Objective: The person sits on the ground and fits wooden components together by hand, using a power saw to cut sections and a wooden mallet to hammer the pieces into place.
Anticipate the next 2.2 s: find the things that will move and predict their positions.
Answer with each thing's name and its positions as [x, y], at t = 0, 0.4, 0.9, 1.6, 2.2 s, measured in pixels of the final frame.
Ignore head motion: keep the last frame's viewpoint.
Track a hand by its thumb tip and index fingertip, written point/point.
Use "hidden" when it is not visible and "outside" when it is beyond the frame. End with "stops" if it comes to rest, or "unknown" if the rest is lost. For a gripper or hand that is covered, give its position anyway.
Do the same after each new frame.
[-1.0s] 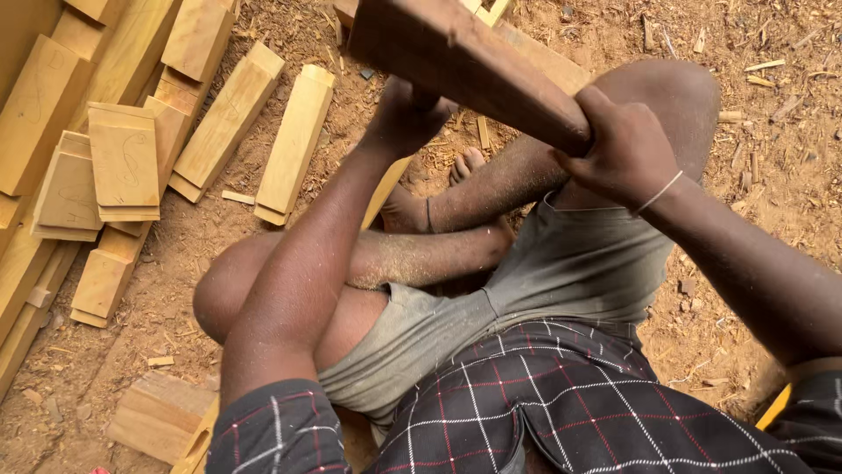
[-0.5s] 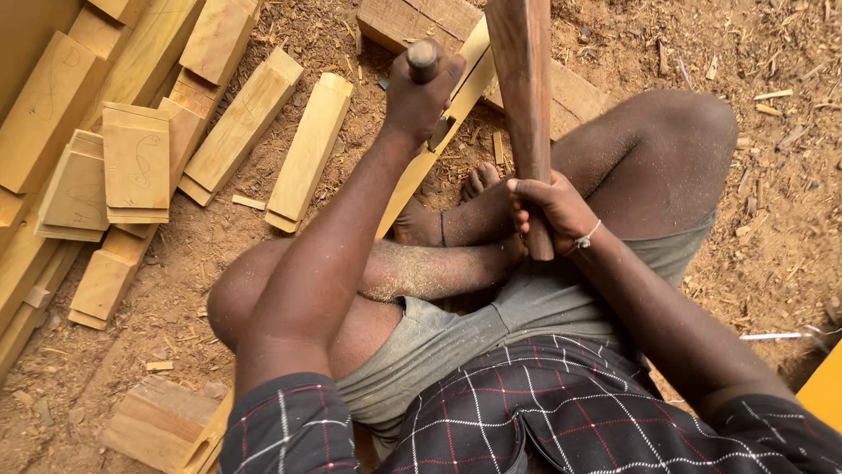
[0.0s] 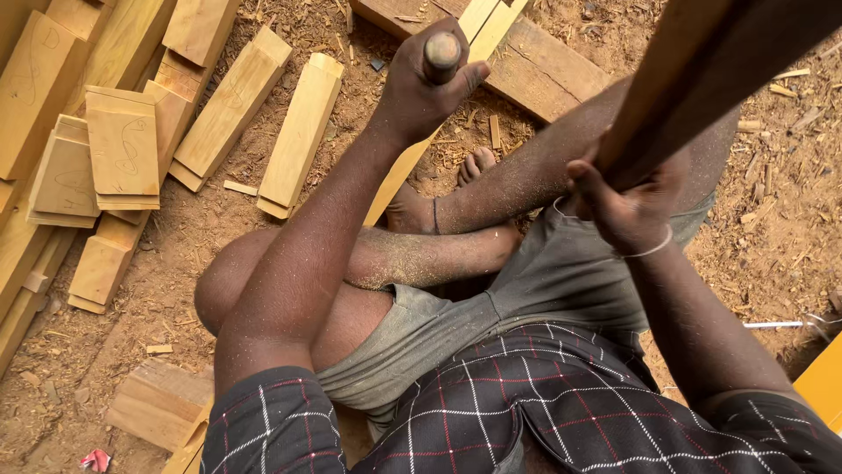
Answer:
dark wooden mallet: [704, 72] [641, 84] [522, 75] [619, 87] [586, 53]
wooden-handled chisel: [441, 59] [475, 88] [472, 97] [452, 70] [471, 81]
left hand: [485, 74]/[454, 75] [502, 95]/[481, 89] [491, 94]/[479, 94] [475, 72]/[459, 72] [490, 89]/[474, 94]
right hand: [568, 162]/[591, 160] [604, 154]/[655, 129] [601, 154]/[640, 124] [593, 159]/[638, 137] [598, 133]/[639, 113]

